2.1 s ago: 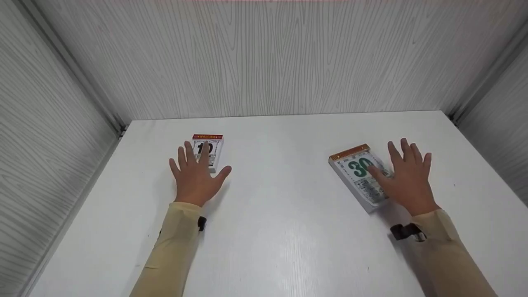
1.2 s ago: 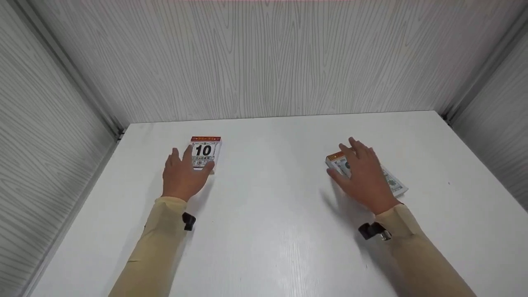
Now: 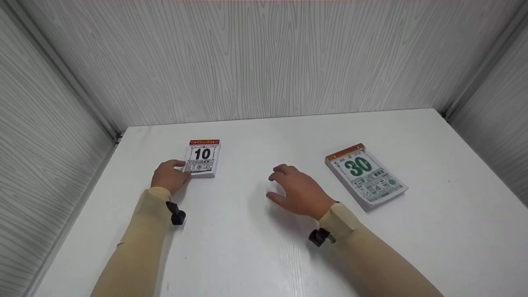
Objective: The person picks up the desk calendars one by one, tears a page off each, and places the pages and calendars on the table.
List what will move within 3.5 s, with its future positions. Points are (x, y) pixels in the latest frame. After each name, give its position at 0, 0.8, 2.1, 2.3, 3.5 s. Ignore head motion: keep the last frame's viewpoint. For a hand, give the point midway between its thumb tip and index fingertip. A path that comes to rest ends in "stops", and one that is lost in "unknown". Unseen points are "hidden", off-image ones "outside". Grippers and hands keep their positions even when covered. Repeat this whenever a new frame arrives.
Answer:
small red-topped tear-off calendar: (202, 158) (221, 174) (255, 188) (263, 189) (278, 196)
calendar page with black 10: (201, 158) (221, 176) (255, 189) (263, 190) (278, 197)
left hand: (184, 165) (208, 186) (241, 188) (249, 189) (264, 188)
right hand: (265, 184) (271, 188) (268, 201) (275, 203) (302, 201)

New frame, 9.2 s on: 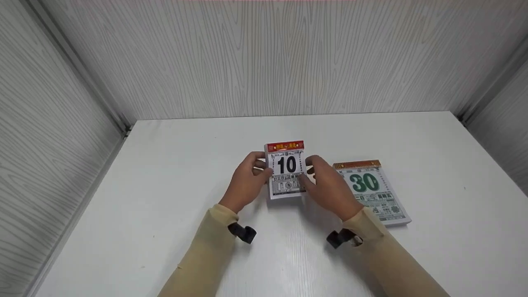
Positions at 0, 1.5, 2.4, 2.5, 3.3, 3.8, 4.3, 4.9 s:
left hand: (268, 157) (266, 144) (265, 145) (265, 145) (265, 145) (265, 146) (266, 146) (264, 152)
right hand: (297, 165) (301, 149) (273, 187) (273, 187) (275, 188) (277, 186) (279, 180) (280, 175)

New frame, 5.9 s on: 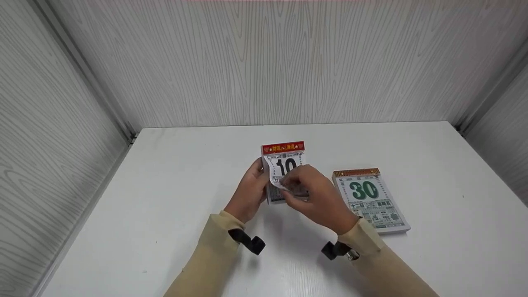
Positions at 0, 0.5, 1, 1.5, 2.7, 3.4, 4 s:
left hand: (269, 155) (272, 156) (275, 161) (277, 163) (273, 162) stops
right hand: (280, 183) (286, 170) (288, 170) (287, 172) (284, 171) (287, 170) (290, 170)

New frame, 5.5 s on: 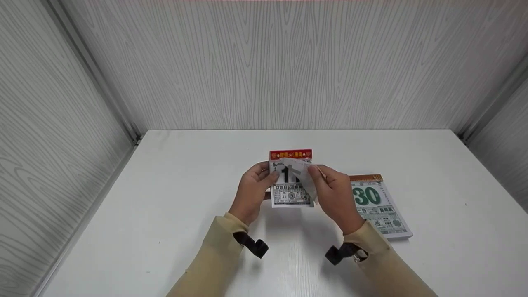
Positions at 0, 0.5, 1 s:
right hand: (302, 164) (290, 172) (292, 171)

